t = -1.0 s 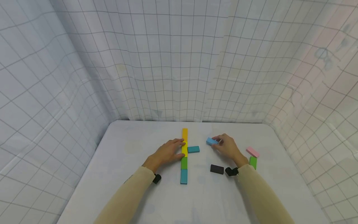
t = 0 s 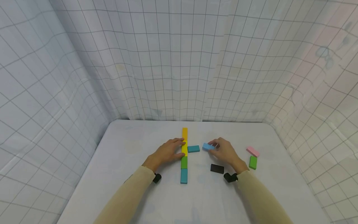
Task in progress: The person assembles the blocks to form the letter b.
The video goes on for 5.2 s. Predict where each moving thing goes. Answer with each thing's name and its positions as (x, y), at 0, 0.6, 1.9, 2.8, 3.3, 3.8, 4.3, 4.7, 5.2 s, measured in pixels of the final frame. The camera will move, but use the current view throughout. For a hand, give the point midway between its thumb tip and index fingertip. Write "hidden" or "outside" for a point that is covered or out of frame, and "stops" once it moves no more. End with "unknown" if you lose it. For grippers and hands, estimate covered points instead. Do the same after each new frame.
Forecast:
right hand: (203, 148) (202, 151) (200, 151) (200, 151) (201, 152) (204, 152) (208, 154) (209, 157) (209, 164)

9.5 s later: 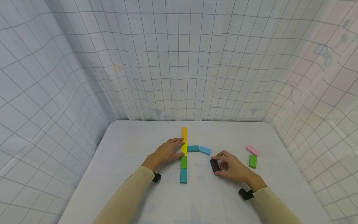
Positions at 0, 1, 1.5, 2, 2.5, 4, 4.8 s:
right hand: (207, 166) (207, 163) (206, 162) (206, 162) (206, 161) (206, 161) (225, 157)

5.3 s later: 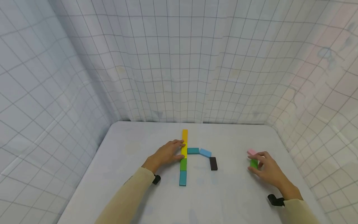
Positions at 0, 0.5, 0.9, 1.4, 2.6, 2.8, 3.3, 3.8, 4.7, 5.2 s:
green block: (254, 164) (254, 165) (252, 166) (251, 167) (247, 168) (246, 168) (245, 168) (243, 167) (237, 164) (231, 165)
right hand: (242, 164) (243, 167) (244, 166) (241, 169) (238, 169) (238, 168) (237, 169) (235, 168) (229, 165) (224, 166)

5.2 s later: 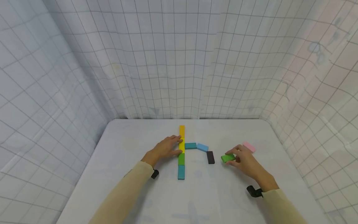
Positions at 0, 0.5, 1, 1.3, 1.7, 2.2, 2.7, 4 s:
green block: (228, 158) (223, 158) (217, 160) (214, 162) (211, 163) (206, 165) (201, 168) (193, 175)
right hand: (220, 160) (215, 160) (209, 163) (206, 164) (203, 165) (198, 167) (194, 170) (185, 178)

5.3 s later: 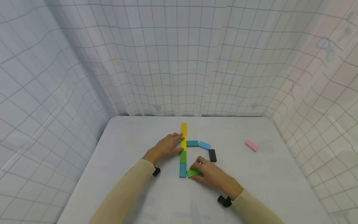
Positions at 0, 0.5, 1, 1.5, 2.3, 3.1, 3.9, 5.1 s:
right hand: (185, 174) (185, 175) (186, 172) (192, 165) (203, 157) (214, 151) (225, 147) (240, 141)

